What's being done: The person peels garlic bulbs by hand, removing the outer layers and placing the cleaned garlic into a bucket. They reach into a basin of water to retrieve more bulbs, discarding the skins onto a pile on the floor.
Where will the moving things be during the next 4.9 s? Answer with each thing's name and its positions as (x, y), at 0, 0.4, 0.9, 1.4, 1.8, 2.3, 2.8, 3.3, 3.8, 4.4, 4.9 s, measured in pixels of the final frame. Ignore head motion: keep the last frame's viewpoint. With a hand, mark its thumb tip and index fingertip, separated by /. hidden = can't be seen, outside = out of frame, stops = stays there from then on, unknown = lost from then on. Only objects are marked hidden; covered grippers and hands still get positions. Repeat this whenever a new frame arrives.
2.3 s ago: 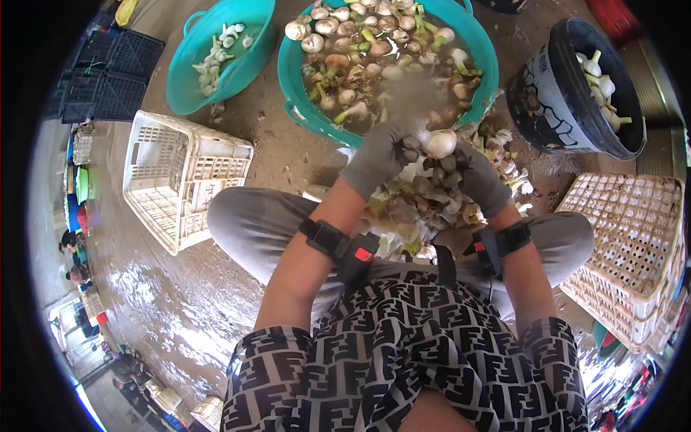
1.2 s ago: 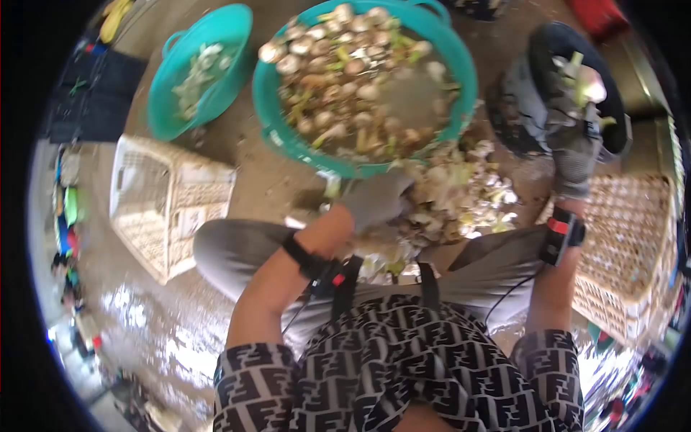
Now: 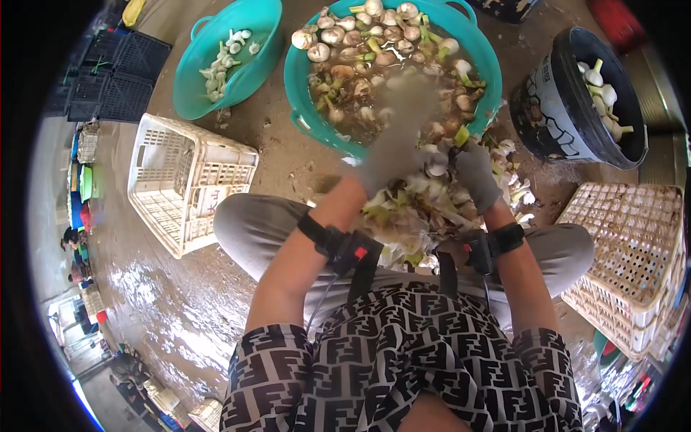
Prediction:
garlic bulb: (437, 160) (433, 149) (437, 153) (427, 140) (432, 140) (434, 155) (391, 113) (443, 137) (611, 58) hidden hidden
left hand: (442, 158)/(436, 115) (440, 166)/(432, 143) (449, 171)/(444, 137) (414, 123)/(428, 131) (420, 118)/(434, 124) (427, 139)/(420, 145) (366, 108)/(383, 107) (436, 160)/(435, 152) (371, 128)/(375, 113) (427, 156)/(417, 119) (426, 145)/(427, 141)
right hand: (439, 147)/(443, 150) (449, 153)/(448, 159) (450, 167)/(450, 167) (445, 152)/(446, 149) (456, 151)/(452, 158) (469, 161)/(470, 154) (455, 183)/(453, 156) (446, 145)/(448, 128) (557, 83)/(569, 65) (423, 135)/(423, 140) (439, 147)/(439, 146)

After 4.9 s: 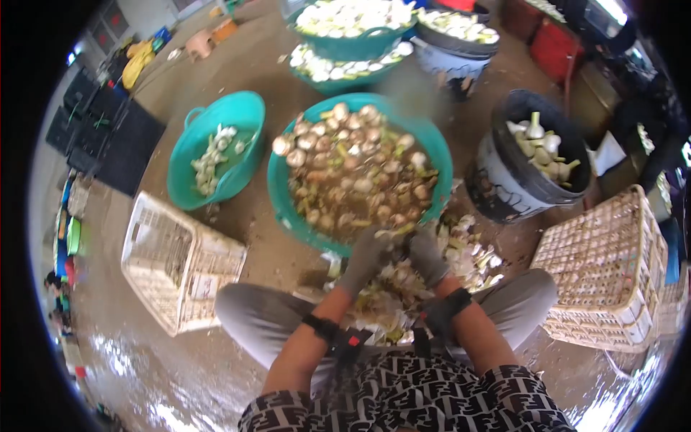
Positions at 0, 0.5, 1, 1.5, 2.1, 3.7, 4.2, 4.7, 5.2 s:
garlic bulb: (387, 234) (390, 239) (385, 239) (364, 220) (385, 237) (382, 243) (371, 239) (378, 245) (285, 172)
left hand: (386, 237)/(387, 233) (406, 246)/(395, 228) (372, 235)/(383, 233) (349, 216)/(367, 215) (394, 245)/(379, 222) (372, 238)/(377, 236) (376, 235)/(373, 236) (381, 241)/(382, 243) (277, 182)/(288, 177)
right hand: (398, 237)/(398, 236) (404, 232)/(401, 231) (399, 252)/(393, 244) (393, 255)/(393, 247) (401, 235)/(396, 224) (395, 254)/(393, 244) (397, 246)/(397, 238) (397, 251)/(404, 242) (370, 232)/(369, 227)

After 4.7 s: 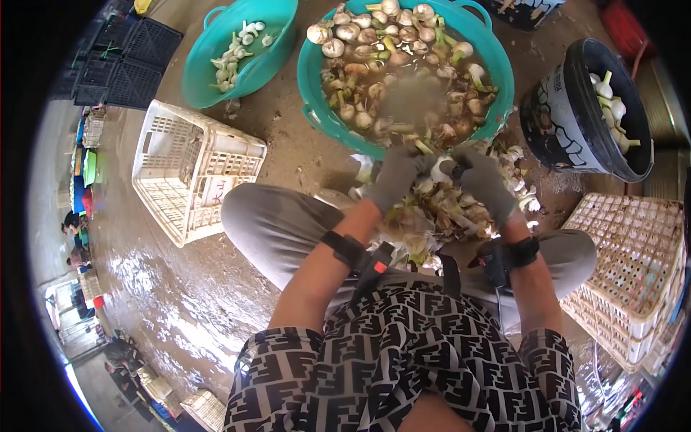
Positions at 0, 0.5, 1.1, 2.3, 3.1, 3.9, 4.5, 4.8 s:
garlic bulb: (425, 154) (321, 53) hidden hidden hidden hidden hidden hidden
garlic bulb: hidden hidden (404, 130) (417, 149) (424, 146) (413, 141) (403, 122) (417, 134)
left hand: (430, 150)/(431, 152) (309, 63)/(324, 58) (404, 150)/(394, 107) (405, 131)/(421, 141) (406, 126)/(413, 133) (392, 125)/(406, 130) (406, 134)/(397, 115) (407, 116)/(416, 122)
right hand: (448, 165)/(457, 157) (417, 137)/(415, 131) (419, 122)/(418, 124) (435, 161)/(434, 151) (450, 171)/(453, 157) (433, 151)/(434, 134) (417, 165)/(415, 163) (430, 141)/(432, 137)

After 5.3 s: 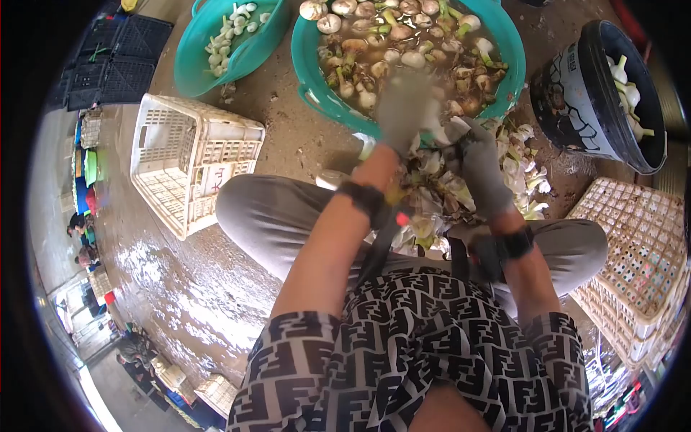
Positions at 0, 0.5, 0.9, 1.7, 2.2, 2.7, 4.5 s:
garlic bulb: (430, 114) (468, 117) (643, 100) hidden hidden hidden hidden
garlic bulb: hidden hidden hidden (454, 136) (454, 128) (445, 129) (415, 101)
left hand: (413, 101)/(406, 103) (438, 92)/(437, 94) (431, 127)/(416, 104) (466, 160)/(459, 115) (461, 154)/(461, 111) (445, 116)/(455, 112) (388, 100)/(395, 88)
right hand: (448, 125)/(442, 124) (475, 119)/(469, 100) (538, 105)/(532, 91) (468, 136)/(470, 142) (467, 140)/(463, 136) (458, 141)/(453, 132) (508, 149)/(501, 137)

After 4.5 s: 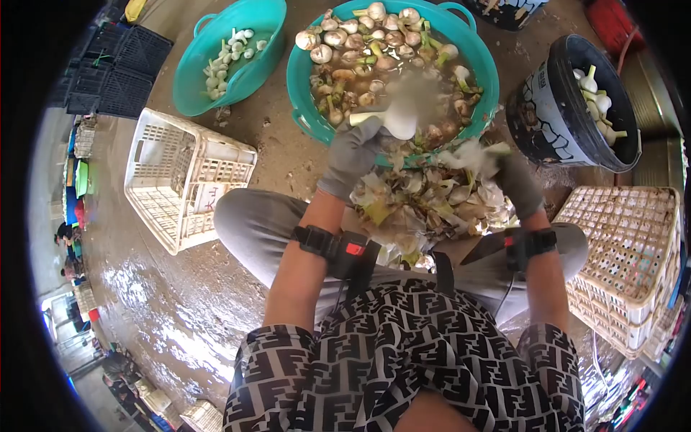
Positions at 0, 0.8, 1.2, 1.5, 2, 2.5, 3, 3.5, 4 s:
garlic bulb: hidden hidden (401, 133) (426, 146) (417, 148) (422, 142) (404, 133) (386, 137) (606, 74)
left hand: (374, 120)/(380, 110) (422, 121)/(436, 101) (408, 148)/(403, 126) (430, 162)/(425, 127) (406, 132)/(419, 135) (411, 133)/(405, 133) (385, 122)/(401, 118) (377, 132)/(379, 138) (409, 124)/(382, 122)
right hand: (483, 162)/(476, 152) (511, 115)/(497, 108) (443, 156)/(440, 149) (432, 143)/(429, 147) (430, 156)/(431, 153) (442, 166)/(444, 156) (474, 169)/(482, 154) (439, 184)/(450, 158) (574, 99)/(553, 77)

